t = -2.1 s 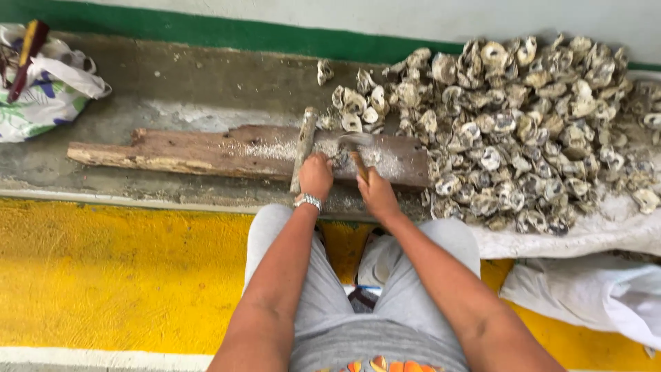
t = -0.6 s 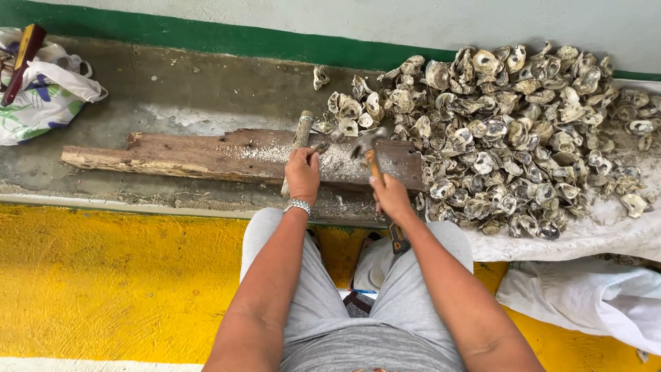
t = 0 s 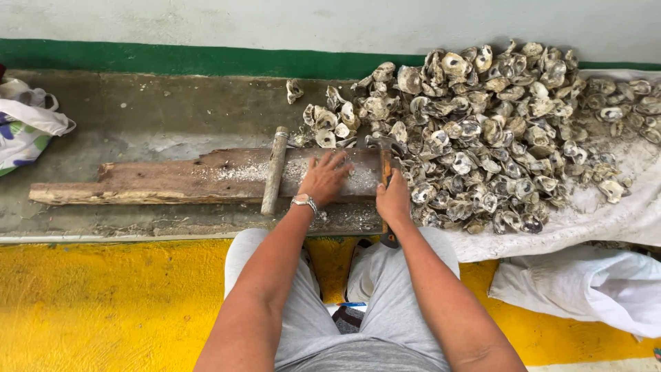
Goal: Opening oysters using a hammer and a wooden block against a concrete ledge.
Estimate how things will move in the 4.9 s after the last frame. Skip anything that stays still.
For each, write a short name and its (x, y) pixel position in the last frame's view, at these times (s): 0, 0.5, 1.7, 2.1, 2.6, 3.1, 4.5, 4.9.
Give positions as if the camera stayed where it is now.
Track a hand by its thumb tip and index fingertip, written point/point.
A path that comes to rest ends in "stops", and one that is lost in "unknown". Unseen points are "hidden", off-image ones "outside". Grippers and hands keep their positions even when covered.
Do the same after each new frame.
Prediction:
claw hammer with orange and black handle: (386, 181) (369, 184) (365, 193) (369, 189) (356, 171) (365, 187) (385, 195) (385, 195)
wooden stick with a wired-on nail: (275, 170) (275, 170) (288, 175) (290, 189) (290, 192) (294, 192) (273, 180) (294, 192)
round white oyster shell: (325, 138) (325, 138) (329, 186) (322, 205) (322, 205) (322, 205) (456, 225) (660, 294)
left hand: (345, 183)/(352, 163) (316, 165)/(323, 139) (283, 204)/(268, 184) (283, 220)/(271, 197) (282, 218)/(272, 192) (287, 224)/(276, 199) (280, 219)/(261, 197) (292, 225)/(278, 203)
right hand: (382, 184)/(395, 169) (362, 193)/(378, 166) (343, 188)/(339, 183) (359, 202)/(373, 193) (362, 203)/(364, 159) (367, 208)/(368, 169) (457, 218)/(463, 208) (618, 285)/(607, 288)

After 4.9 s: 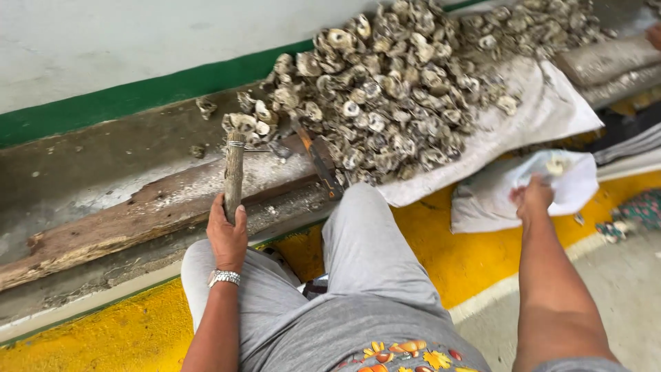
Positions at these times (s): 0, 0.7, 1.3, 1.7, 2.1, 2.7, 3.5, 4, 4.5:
claw hammer with orange and black handle: (315, 157) (315, 157) (315, 157) (315, 157) (315, 157) (311, 159) (276, 190) (300, 156) (304, 161)
wooden stick with a wired-on nail: (233, 178) (225, 177) (234, 176) (231, 178) (226, 180) (236, 188) (239, 188) (244, 190) (258, 190)
grey-brown oyster shell: hidden hidden hidden (306, 110) (263, 171) (255, 183) (255, 183) (255, 183) (280, 169)
left hand: (241, 206)/(223, 192) (238, 198)/(219, 192) (242, 200)/(226, 191) (240, 202)/(224, 196) (236, 204)/(216, 195) (240, 216)/(222, 206) (247, 214)/(229, 201) (253, 215)/(237, 208) (263, 217)/(246, 199)
right hand: (531, 173)/(526, 179) (356, 118)/(355, 113) (348, 117)/(338, 110) (328, 101)/(321, 106) (280, 182)/(274, 176) (314, 172)/(319, 173) (299, 204)/(278, 183) (305, 169)/(309, 152) (282, 173)/(284, 161)

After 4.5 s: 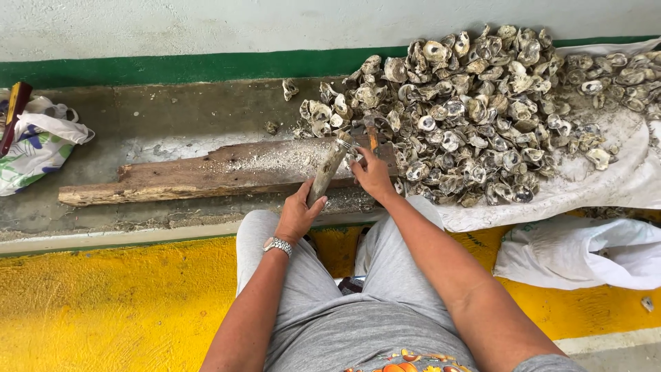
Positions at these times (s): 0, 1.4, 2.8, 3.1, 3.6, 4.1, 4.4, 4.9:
wooden stick with a wired-on nail: (326, 172) (304, 157) (301, 157) (300, 156) (300, 154) (300, 153) (297, 154) (308, 161)
large knobbly oyster shell cluster: hidden hidden (457, 133) (395, 145) (444, 108) hidden hidden hidden
pearly white oyster shell: hidden hidden hidden hidden hidden (443, 112) (433, 118) (330, 165)
left hand: (326, 198)/(313, 177) (312, 186)/(302, 174) (312, 183)/(300, 172) (311, 182)/(299, 171) (312, 179)/(298, 167) (310, 179)/(297, 167) (307, 178)/(296, 168) (313, 184)/(299, 172)
right hand: (349, 162)/(353, 151) (506, 228)/(503, 231) (473, 141)/(478, 126) (409, 143)/(406, 130) (445, 111)/(447, 99) (443, 119)/(443, 114) (434, 118)/(432, 111) (346, 155)/(344, 145)

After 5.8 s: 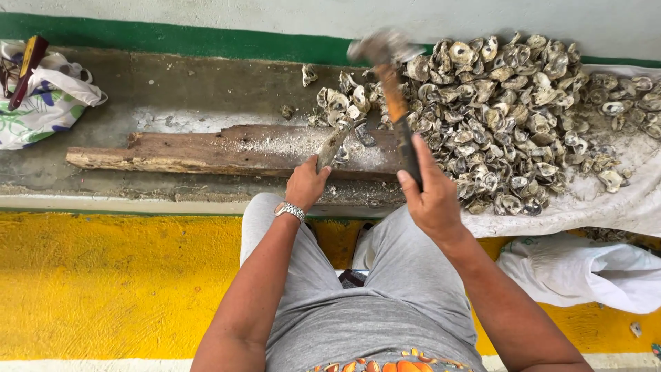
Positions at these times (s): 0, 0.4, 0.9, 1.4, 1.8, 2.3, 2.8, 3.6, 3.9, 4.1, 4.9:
claw hammer with orange and black handle: (401, 129) (382, 163) (393, 147) (394, 153) (394, 153) (394, 153) (394, 153) (394, 153) (394, 153) (392, 154) (389, 159)
wooden stick with a wired-on nail: (329, 151) (330, 150) (324, 154) (343, 163) (323, 155) stops
pearly white oyster shell: (342, 155) (342, 155) (342, 155) (366, 155) (433, 165) outside hidden hidden hidden hidden hidden
purplish-grey oyster shell: hidden hidden hidden hidden hidden hidden (497, 146) (367, 133) (345, 149) stops
left hand: (327, 169)/(316, 163) (326, 169)/(317, 165) (324, 178)/(313, 166) (338, 189)/(328, 171) (328, 179)/(317, 166) stops
right hand: (399, 173)/(416, 137) (388, 188)/(392, 158) (387, 160)/(399, 152) (372, 153)/(368, 155) (439, 171)/(440, 165) (629, 256)/(620, 257) (485, 159)/(486, 147) (373, 144)/(369, 136) (353, 157)/(351, 141) (382, 174)/(401, 158) (395, 188)/(403, 153)

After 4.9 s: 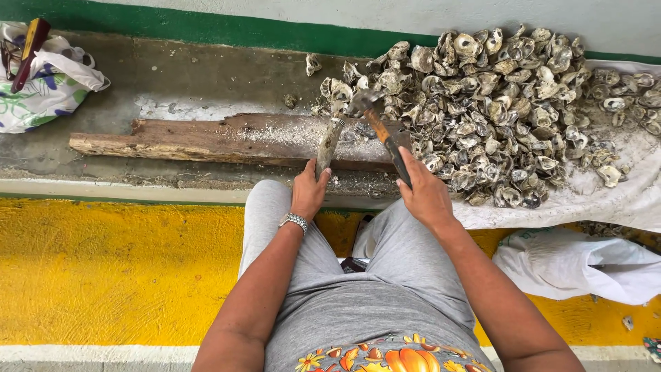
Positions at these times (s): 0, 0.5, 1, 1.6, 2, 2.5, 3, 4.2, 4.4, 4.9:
claw hammer with orange and black handle: (393, 151) (394, 138) (403, 146) (392, 136) stops
wooden stick with a wired-on nail: (327, 148) (330, 147) (333, 147) (320, 141) (319, 137) (354, 145) (336, 129) (319, 140) (318, 139) (331, 143)
purplish-grey oyster shell: (346, 143) (346, 143) (346, 143) (344, 131) (454, 162) hidden hidden hidden hidden hidden
small flat beige oyster shell: hidden hidden hidden hidden hidden hidden hidden (406, 117) (359, 127) (347, 146)
left hand: (329, 169)/(316, 158) (329, 169)/(317, 155) (331, 169)/(320, 157) (323, 164)/(311, 152) (324, 162)/(314, 151) (348, 163)/(338, 152) (333, 152)/(327, 146) (322, 158)/(320, 153) (320, 159)/(318, 152) (329, 164)/(319, 154)
right hand: (399, 181)/(408, 146) (392, 170)/(406, 144) (391, 156)/(397, 144) (345, 136)/(354, 121) (458, 166)/(461, 155) (607, 253)/(609, 259) (510, 144)/(506, 138) (411, 126)/(410, 120) (360, 132)/(360, 131) (381, 160)/(398, 151)

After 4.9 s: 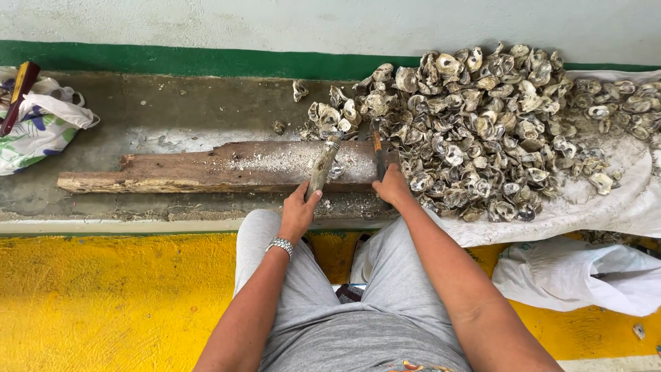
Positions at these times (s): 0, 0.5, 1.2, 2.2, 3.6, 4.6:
claw hammer with orange and black handle: (379, 160) (397, 147) (389, 157) (385, 150) stops
wooden stick with a wired-on nail: (321, 168) (325, 170) (325, 171) (338, 175) (300, 164) (305, 164)
small flat beige oyster shell: (336, 169) (336, 169) (336, 169) (361, 165) hidden hidden
left hand: (320, 190)/(310, 180) (322, 191)/(310, 179) (322, 191)/(310, 178) (334, 204)/(325, 186) (306, 187)/(302, 177) (310, 187)/(306, 178)
right hand: (373, 181)/(390, 171) (389, 174)/(392, 164) (388, 196)/(396, 163) (362, 163)/(359, 165) (500, 181)/(516, 167) (407, 146)/(400, 135)

